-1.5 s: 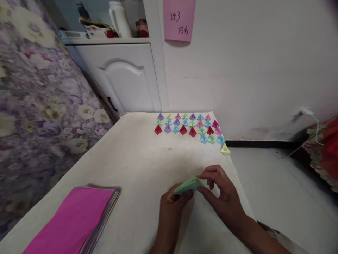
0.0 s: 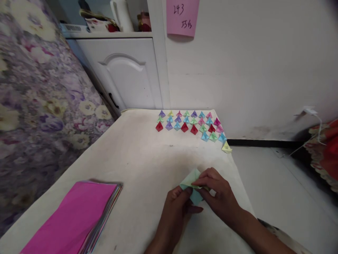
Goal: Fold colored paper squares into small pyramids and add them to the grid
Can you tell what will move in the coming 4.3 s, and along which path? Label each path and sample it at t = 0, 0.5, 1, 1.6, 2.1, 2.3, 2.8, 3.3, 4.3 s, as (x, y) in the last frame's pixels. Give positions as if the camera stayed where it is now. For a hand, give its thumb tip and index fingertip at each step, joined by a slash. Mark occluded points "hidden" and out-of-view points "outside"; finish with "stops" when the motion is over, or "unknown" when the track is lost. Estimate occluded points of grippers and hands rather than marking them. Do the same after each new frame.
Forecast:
light green folded paper: (192, 186) (192, 186) (186, 183) (189, 185) (194, 189) (195, 189) (196, 194) (196, 198) (188, 190)
left hand: (193, 187)/(200, 186) (182, 181)/(193, 183) (185, 182)/(191, 179) (192, 188)/(193, 181) (197, 193)/(197, 188) (198, 193)/(197, 186) (200, 196)/(199, 192) (198, 197)/(191, 194) (193, 191)/(188, 193)
right hand: (200, 187)/(192, 186) (203, 192)/(192, 190) (198, 201)/(186, 195) (195, 186)/(196, 173) (194, 189)/(195, 187) (196, 187)/(195, 188) (197, 187)/(196, 188) (194, 190)/(187, 183) (194, 197)/(193, 194)

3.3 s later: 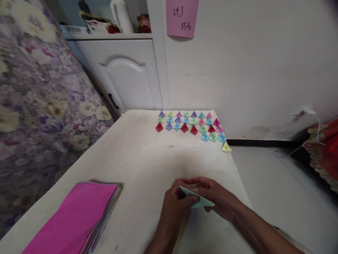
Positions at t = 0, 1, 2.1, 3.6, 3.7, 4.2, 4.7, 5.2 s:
light green folded paper: (196, 198) (189, 190) (189, 188) hidden hidden hidden hidden hidden
left hand: (198, 197)/(191, 194) (194, 191)/(188, 193) (197, 191)/(196, 191) unknown
right hand: (194, 190)/(188, 183) (194, 197)/(193, 193) (194, 187)/(197, 191) unknown

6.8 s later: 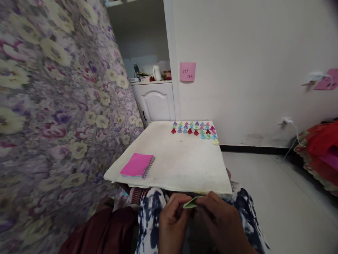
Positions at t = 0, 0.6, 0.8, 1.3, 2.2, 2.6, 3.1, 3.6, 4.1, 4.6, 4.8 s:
light green folded paper: (191, 203) (196, 201) (197, 199) (195, 199) (197, 203) (196, 203) (199, 206) (196, 200) (195, 201) (194, 197) (191, 188)
left hand: (191, 205)/(194, 204) (191, 203)/(197, 195) (190, 201)/(196, 193) (194, 205)/(192, 206) (201, 206)/(201, 210) (202, 207)/(205, 205) (204, 212)/(206, 213) (201, 207)/(203, 210) (200, 205)/(202, 209) (199, 200)/(200, 205) (195, 189)/(197, 193)
right hand: (200, 207)/(193, 206) (204, 210)/(193, 208) (203, 212)/(196, 212) (198, 207)/(196, 207) (200, 198)/(203, 205) (200, 200)/(205, 208) (201, 196)/(206, 204) (199, 198)/(201, 204) (201, 201)/(202, 197) (199, 196)/(199, 196) (195, 188)/(196, 190)

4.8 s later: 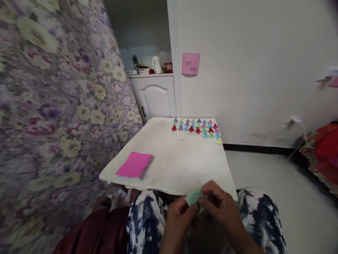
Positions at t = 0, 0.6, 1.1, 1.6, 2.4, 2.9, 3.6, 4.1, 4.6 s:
light green folded paper: (194, 199) (188, 159) (190, 161) (190, 161) (188, 159) (190, 160) (191, 161) (191, 162) (195, 164)
left hand: (199, 201)/(202, 204) (192, 159)/(195, 163) (191, 160)/(195, 164) (186, 158)/(193, 165) (189, 160)/(193, 166) (192, 161)/(193, 170) (193, 164)/(194, 171) (192, 163)/(192, 168) (194, 164)/(195, 168)
right hand: (200, 199)/(200, 201) (192, 159)/(190, 161) (194, 161)/(190, 161) (196, 164)/(189, 161) (193, 163)/(191, 160) (195, 165)/(193, 162) (193, 162)/(195, 166) (194, 160)/(196, 164) (197, 157)/(197, 162)

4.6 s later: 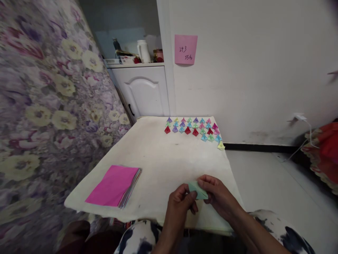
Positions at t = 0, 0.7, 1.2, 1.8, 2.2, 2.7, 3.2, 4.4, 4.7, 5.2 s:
light green folded paper: (197, 190) (195, 191) (191, 187) (192, 187) (189, 188) (191, 189) (191, 189) stops
left hand: (196, 190)/(197, 196) (196, 191)/(193, 185) (191, 187)/(189, 191) (193, 189)/(192, 192) (194, 190)/(190, 191) (193, 189)/(191, 192) (191, 192)/(192, 189) (193, 189)/(194, 190) (195, 190)/(194, 191) (197, 191)/(197, 198)
right hand: (199, 181)/(200, 187) (194, 185)/(198, 190) (198, 181)/(196, 187) (195, 189)/(197, 189) (199, 188)/(196, 189) (198, 190)/(196, 191) (195, 194)/(192, 192) (197, 191)/(195, 181) (196, 189)/(199, 191) (197, 188)/(200, 191)

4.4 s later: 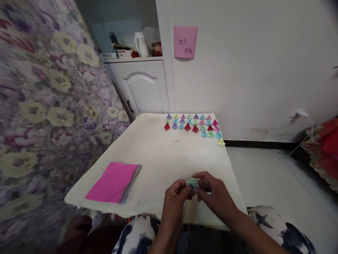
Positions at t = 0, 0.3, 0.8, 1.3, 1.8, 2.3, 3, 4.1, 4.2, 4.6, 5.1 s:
light green folded paper: (192, 183) (192, 184) (193, 185) (193, 185) (191, 185) (188, 184) (182, 181) (193, 189) (192, 189) (189, 187) (190, 185)
left hand: (193, 186)/(193, 187) (194, 186)/(194, 187) (196, 188)/(196, 195) (194, 188)/(194, 195) (193, 188)/(193, 195) (191, 188)/(190, 191) (182, 181)/(186, 186) (193, 189)/(193, 192) (193, 189)/(193, 192) (193, 189)/(186, 190) (193, 189)/(190, 185)
right hand: (196, 188)/(194, 178) (196, 185)/(198, 187) (196, 185)/(199, 188) (200, 178)/(198, 181) (197, 185)/(197, 187) (197, 192)/(189, 189) (199, 194)/(183, 185) (195, 183)/(198, 184) (194, 183)/(197, 186) (192, 187)/(193, 191) (192, 188)/(194, 190)

